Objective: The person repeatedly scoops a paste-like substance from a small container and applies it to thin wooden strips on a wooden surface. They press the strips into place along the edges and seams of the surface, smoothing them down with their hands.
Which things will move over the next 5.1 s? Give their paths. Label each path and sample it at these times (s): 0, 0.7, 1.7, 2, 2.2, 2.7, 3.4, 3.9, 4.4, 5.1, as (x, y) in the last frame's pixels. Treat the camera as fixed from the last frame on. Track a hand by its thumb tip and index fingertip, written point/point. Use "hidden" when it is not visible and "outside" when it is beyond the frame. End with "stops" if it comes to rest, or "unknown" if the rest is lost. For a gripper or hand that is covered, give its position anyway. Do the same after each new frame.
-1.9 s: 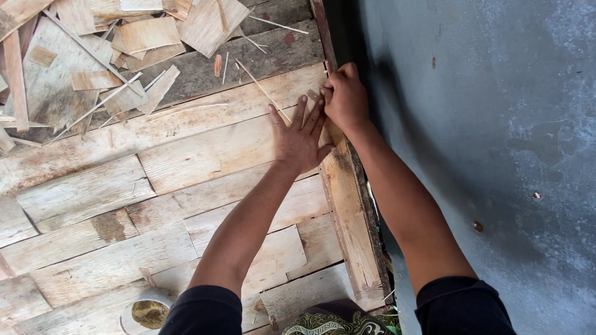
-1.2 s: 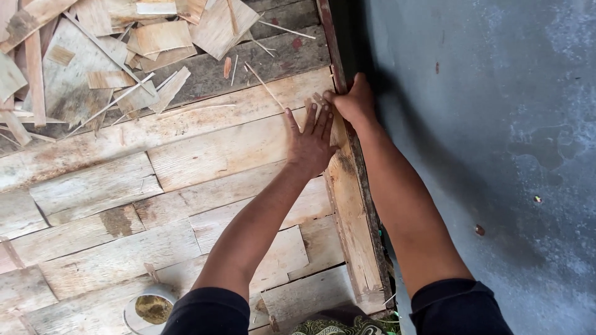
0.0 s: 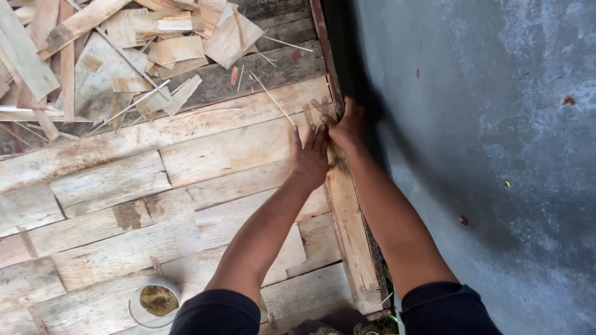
left hand: (331, 166)/(327, 135) (327, 169)/(325, 147) (187, 316)/(184, 319) (159, 332)/(158, 326) (152, 331)/(152, 324) (188, 288)/(186, 284) (328, 134)/(321, 116) (327, 120)/(320, 113) (316, 109)/(314, 107) (317, 109)/(319, 97)
right hand: (323, 115)/(345, 98) (324, 125)/(323, 119) (183, 286)/(176, 287) (177, 280)/(178, 277) (167, 286)/(172, 283) (212, 243)/(211, 240) (339, 146)/(340, 144) (337, 145)/(339, 144) (334, 121)/(331, 121) (330, 108)/(329, 110)

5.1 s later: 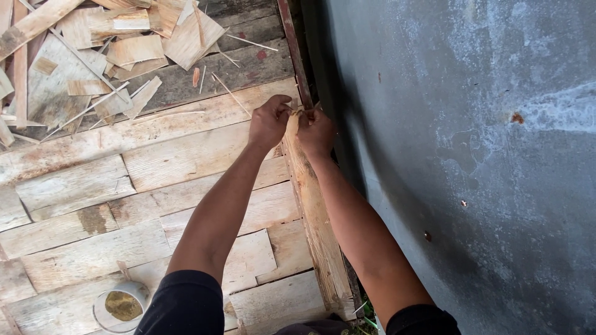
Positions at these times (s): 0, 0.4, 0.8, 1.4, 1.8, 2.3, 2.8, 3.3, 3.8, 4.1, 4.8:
small clear container of brown paste: (121, 307) (121, 307) (121, 307) (121, 307) (121, 307) (121, 307) (121, 307) (121, 307) (121, 307) (121, 307) (113, 320)
left hand: (287, 113)/(290, 101) (284, 109)/(289, 100) (280, 110)/(288, 99) (309, 145)/(297, 111) (309, 159)/(300, 130) (311, 148)/(302, 113) (320, 192)/(306, 151) (289, 285)/(289, 279) outside outside outside
right hand: (302, 112)/(302, 114) (298, 110)/(294, 116) (291, 111)/(290, 116) (320, 123)/(317, 124) (319, 119)/(317, 123) (323, 120)/(321, 121) (325, 120)/(324, 120) (298, 217)/(299, 221) (173, 320)/(178, 316) (126, 330)/(132, 318) (127, 330)/(146, 302)

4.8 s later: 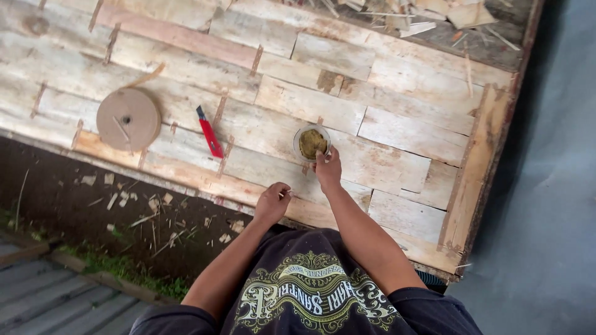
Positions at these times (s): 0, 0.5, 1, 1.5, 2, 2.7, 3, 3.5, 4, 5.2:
small clear container of brown paste: (312, 142) (266, 132) (230, 111) (225, 108) (224, 99) (232, 99) stops
red utility knife: (210, 133) (210, 133) (210, 131) (213, 128) (210, 139) (203, 151) stops
roll of brown paper tape: (128, 119) (128, 119) (128, 119) (128, 119) (128, 119) (127, 117) (111, 107) (120, 112) (106, 96) (156, 112)
left hand: (291, 194)/(289, 190) (267, 180)/(266, 177) (212, 152)/(212, 129) (213, 150)/(215, 130) (194, 135)/(198, 123) (109, 114)/(95, 110) (105, 91)/(85, 73) (153, 124)/(153, 114) (105, 132)/(112, 129) (193, 118)/(195, 101)
right hand: (321, 152)/(331, 148) (275, 150)/(287, 140) (227, 139)/(247, 124) (220, 133)/(241, 119) (217, 126)/(234, 119) (141, 122)/(160, 114) (150, 112)/(152, 108) (156, 97)/(154, 89) (172, 115)/(174, 110) (276, 154)/(279, 151)

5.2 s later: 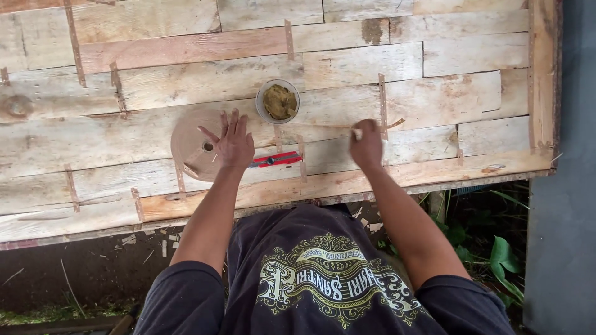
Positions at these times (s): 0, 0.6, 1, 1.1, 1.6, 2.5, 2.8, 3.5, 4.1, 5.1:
strip of perforated brown tape: (346, 129) (331, 125) (324, 126) (323, 124) (318, 124) (323, 137) (321, 137) (327, 121) (350, 118) (274, 75)
left hand: (249, 135)/(245, 116) (247, 121)/(248, 117) (244, 127)/(245, 126) (243, 127)/(245, 127) (244, 123)/(244, 124) (241, 116)/(245, 101) (254, 151)/(262, 140) (269, 145)/(269, 134) (297, 116)/(301, 102) (205, 40)/(212, 36)
right hand: (351, 133)/(353, 129) (257, 130)/(254, 117) (252, 128)/(252, 125) (252, 128)/(252, 125) (245, 121)/(249, 123) (266, 140)/(264, 136) (265, 149)/(265, 137) (281, 149)/(280, 135) (326, 133)/(322, 136) (270, 78)/(270, 75)

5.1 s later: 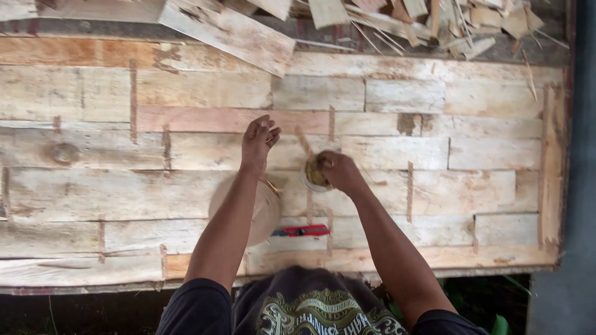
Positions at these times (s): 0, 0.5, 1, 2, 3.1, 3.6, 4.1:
strip of perforated brown tape: (321, 163) (297, 39) (305, 14) (352, 173) (324, 198) (314, 188) (317, 187)
wide pale wood veneer sheet: (228, 35) (228, 29) (226, 3) (222, 13) stops
left hand: (262, 122)/(267, 117) (234, 51)/(232, 60) (238, 19)/(245, 24) (338, 180)/(338, 177) (320, 196)/(320, 194) (295, 194)/(316, 178) (298, 191)/(319, 179)
right hand: (319, 166)/(317, 161) (288, 59)/(289, 63) (297, 25)/(298, 28) (348, 200)/(343, 188) (325, 211)/(323, 217) (316, 194)/(313, 200) (313, 192)/(313, 200)

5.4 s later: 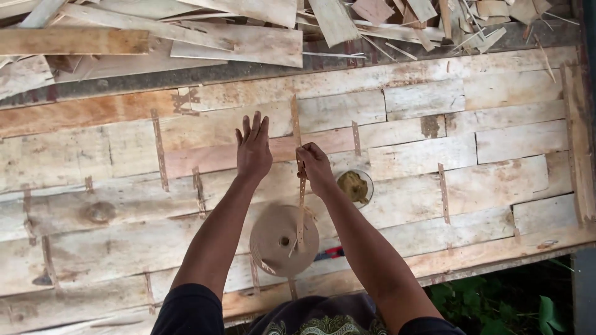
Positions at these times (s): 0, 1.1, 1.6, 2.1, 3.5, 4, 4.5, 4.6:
strip of perforated brown tape: (301, 172) (296, 162) (300, 168) (298, 170) (318, 166) (315, 148) (313, 138) (314, 138)
left hand: (265, 140)/(266, 118) (295, 117)/(296, 100) (297, 128)/(297, 97) (302, 138)/(298, 97) (296, 138)/(297, 89) (286, 122)/(289, 84) (298, 139)/(288, 89) (298, 139)/(289, 90)
right hand: (299, 148)/(299, 157) (294, 139)/(293, 146) (296, 142)/(299, 151) (296, 140)/(304, 152) (299, 135)/(319, 112) (298, 113)/(316, 94) (297, 99)/(317, 85) (297, 101)/(317, 85)

